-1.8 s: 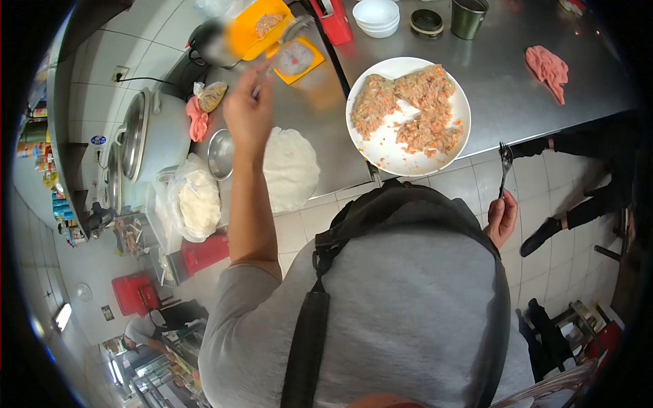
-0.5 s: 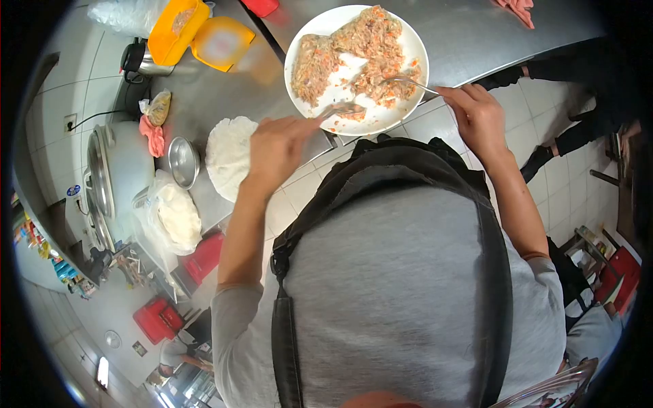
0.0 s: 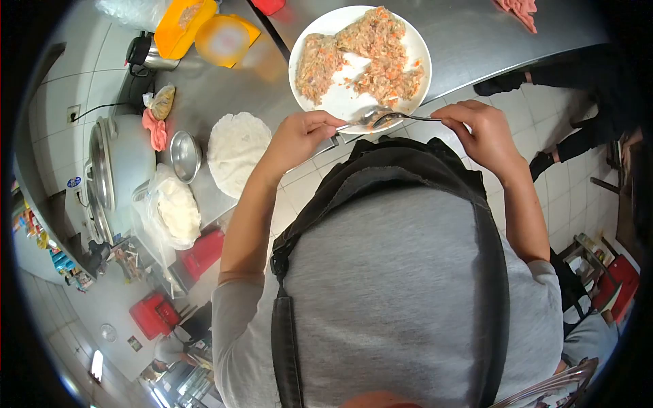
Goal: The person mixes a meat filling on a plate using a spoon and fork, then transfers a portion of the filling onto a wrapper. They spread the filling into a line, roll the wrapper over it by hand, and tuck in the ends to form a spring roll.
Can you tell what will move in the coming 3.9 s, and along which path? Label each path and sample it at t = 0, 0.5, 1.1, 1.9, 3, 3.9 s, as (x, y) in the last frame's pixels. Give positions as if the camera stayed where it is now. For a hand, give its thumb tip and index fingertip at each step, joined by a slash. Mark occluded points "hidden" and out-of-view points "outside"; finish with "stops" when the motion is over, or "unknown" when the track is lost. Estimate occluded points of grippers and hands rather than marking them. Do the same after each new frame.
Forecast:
metal spoon: (353, 123) (156, 33) (162, 32) (161, 35) (152, 39) (177, 37)
metal fork: (410, 117) (497, 61) (516, 65) (482, 54) (385, 4) outside
left hand: (335, 127)/(343, 120) (160, 45)/(153, 37) (161, 49)/(158, 37) (157, 52)/(157, 39) (147, 58)/(147, 47) (170, 45)/(174, 42)
right hand: (446, 117)/(439, 111) (520, 93)/(512, 76) (534, 100)/(529, 82) (505, 81)/(499, 63) (420, 15)/(405, 1) outside

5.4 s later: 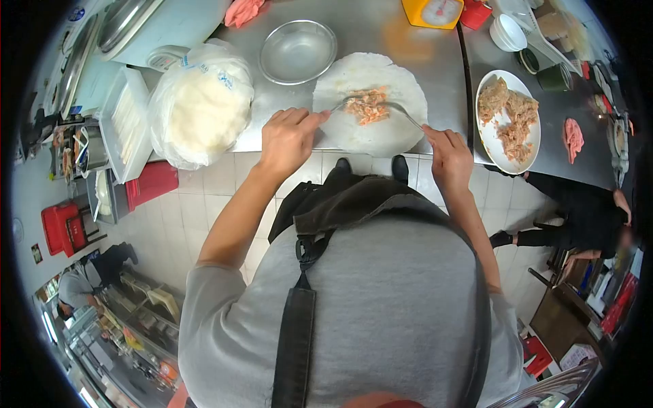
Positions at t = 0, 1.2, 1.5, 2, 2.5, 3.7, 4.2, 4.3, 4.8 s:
metal spoon: (337, 106) (335, 112) (345, 112) (339, 113) (363, 120) (379, 120) (381, 121) (381, 119) (383, 124)
metal fork: (410, 118) (404, 125) (413, 130) (409, 129) (419, 139) (418, 144) (419, 145) (421, 146) (426, 149)
portion of meat filling: (367, 106) (367, 110) (372, 114) (373, 113) (375, 111) (381, 114) stops
left hand: (309, 125)/(325, 113) (311, 125)/(324, 116) (320, 122)/(334, 114) (317, 123)/(327, 117) (339, 127)/(350, 121) (359, 125)/(370, 123) stops
right hand: (433, 140)/(424, 126) (426, 143)/(420, 131) (434, 149)/(429, 137) (430, 156)/(422, 138) (436, 163)/(432, 151) (434, 164)/(432, 154) (433, 165)/(431, 156) (435, 167)/(434, 159) (439, 171)/(437, 162)

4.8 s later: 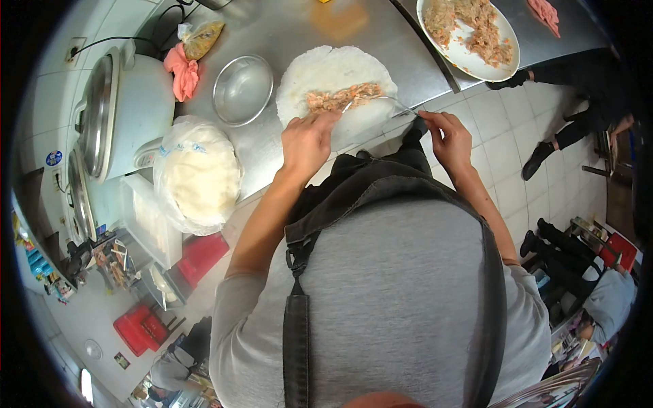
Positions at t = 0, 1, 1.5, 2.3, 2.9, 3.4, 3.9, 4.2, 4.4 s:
metal spoon: (346, 107) (349, 106) (327, 107) (335, 104) (333, 101) (292, 106) (302, 133) (310, 131) (294, 135)
metal fork: (404, 104) (404, 105) (383, 111) (400, 110) (406, 107) (375, 117) (381, 109) (386, 107) (388, 108)
left hand: (329, 121)/(335, 114) (324, 123)/(336, 112) (312, 123)/(323, 112) (320, 120)/(330, 111) (318, 119)/(328, 109) (278, 124)/(285, 112) (278, 151)/(292, 138) (286, 148)/(301, 134) (274, 155)/(285, 142)
right hand: (428, 118)/(422, 111) (427, 120)/(422, 112) (405, 117)/(399, 112) (422, 119)/(416, 111) (429, 123)/(424, 114) (401, 127)/(395, 119) (407, 118)/(401, 113) (411, 117)/(405, 111) (414, 118)/(407, 111)

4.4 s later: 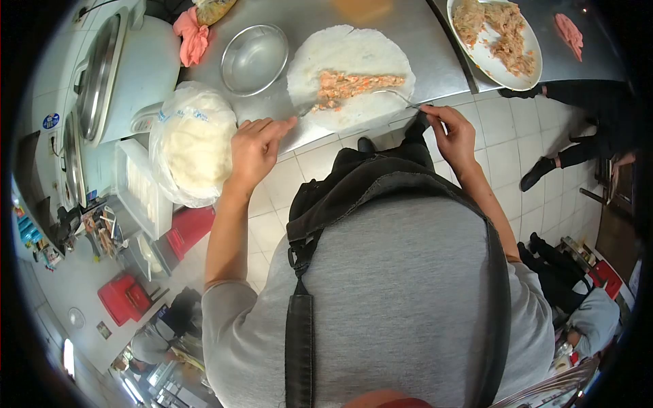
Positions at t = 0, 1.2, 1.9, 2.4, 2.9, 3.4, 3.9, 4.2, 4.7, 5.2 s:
metal spoon: (304, 112) (336, 4) (492, 39) (463, 20) (334, 37) (304, 93) (313, 99) (311, 98) (312, 83) (335, 94)
metal fork: (404, 98) (488, 70) (506, 61) (516, 69) (505, 85) (373, 100) (389, 101) (377, 103) (377, 104) (385, 101)
portion of meat filling: (355, 85) (364, 71) (364, 71) (364, 71) (364, 71) (354, 83) (352, 84) (350, 84) (351, 85) (356, 85)
left hand: (280, 130)/(294, 118) (332, 22)/outside (471, 39)/(486, 40) (447, 27)/(457, 20) (317, 54)/(324, 37) (284, 119)/(297, 100) (289, 122)/(304, 104) (286, 118)/(297, 103) (292, 106)/(303, 89) (305, 118)/(323, 95)
right hand: (429, 112)/(424, 104) (498, 109)/(497, 93) (507, 93)/(510, 73) (525, 102)/(522, 80) (523, 119)/(520, 100) (402, 114)/(391, 103) (415, 114)/(405, 104) (406, 115)/(395, 104) (404, 116)/(394, 106) (409, 114)/(400, 103)

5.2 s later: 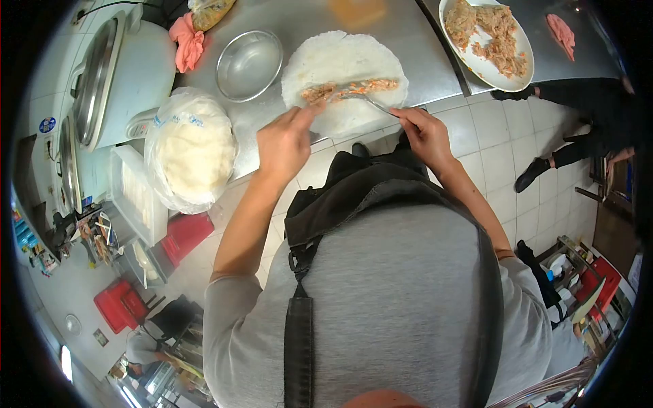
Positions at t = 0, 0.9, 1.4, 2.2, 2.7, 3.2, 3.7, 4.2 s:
metal spoon: (329, 99) (306, 102) (342, 96) (352, 95) (324, 91) (297, 89) (302, 100) (297, 110)
metal fork: (379, 105) (377, 104) (403, 103) (395, 103) (383, 110) (370, 109) (343, 104) (375, 108)
left hand: (299, 123)/(317, 100) (284, 124)/(298, 107) (320, 117)/(335, 102) (326, 115)/(341, 100) (306, 109)/(319, 98) (280, 119)/(291, 103) (278, 126)/(292, 106) (272, 129)/(288, 113)
right hand: (402, 118)/(393, 107) (402, 118)/(393, 106) (425, 118)/(417, 106) (419, 119)/(412, 107) (410, 125)/(402, 112) (396, 122)/(386, 111) (372, 118)/(361, 109) (401, 123)/(390, 109)

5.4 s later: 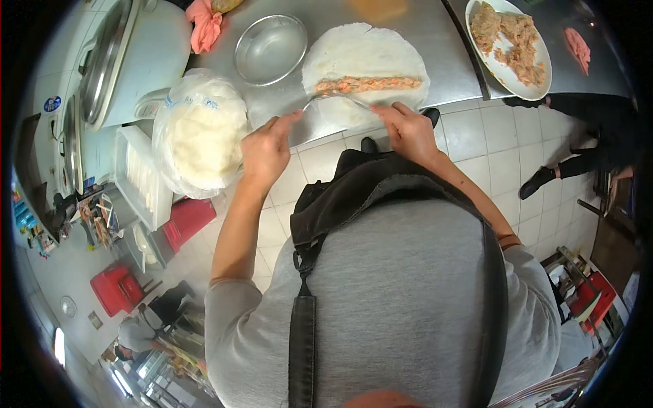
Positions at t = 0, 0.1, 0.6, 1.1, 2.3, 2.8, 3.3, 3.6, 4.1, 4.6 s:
metal spoon: (308, 103) (306, 103) (302, 97) (305, 99) (295, 100) (300, 92) (340, 90) (357, 88) (379, 91) (369, 82)
metal fork: (358, 102) (359, 103) (360, 103) (349, 98) (354, 101) (355, 103) (394, 98) (412, 96) (430, 100) (419, 103)
left hand: (282, 128)/(298, 112) (280, 128)/(297, 112) (275, 120)/(291, 105) (285, 122)/(296, 109) (273, 121)/(286, 107) (283, 117)/(291, 101) (317, 112)/(329, 97) (333, 108)/(347, 93) (351, 111)/(366, 97) (349, 101)/(363, 89)
right hand: (387, 118)/(375, 106) (387, 117)/(375, 105) (388, 119)/(376, 107) (378, 112)/(366, 100) (382, 116)/(369, 104) (383, 117)/(369, 103) (419, 110)/(410, 100) (434, 110)/(426, 100) (453, 115)/(446, 104) (443, 121)/(434, 109)

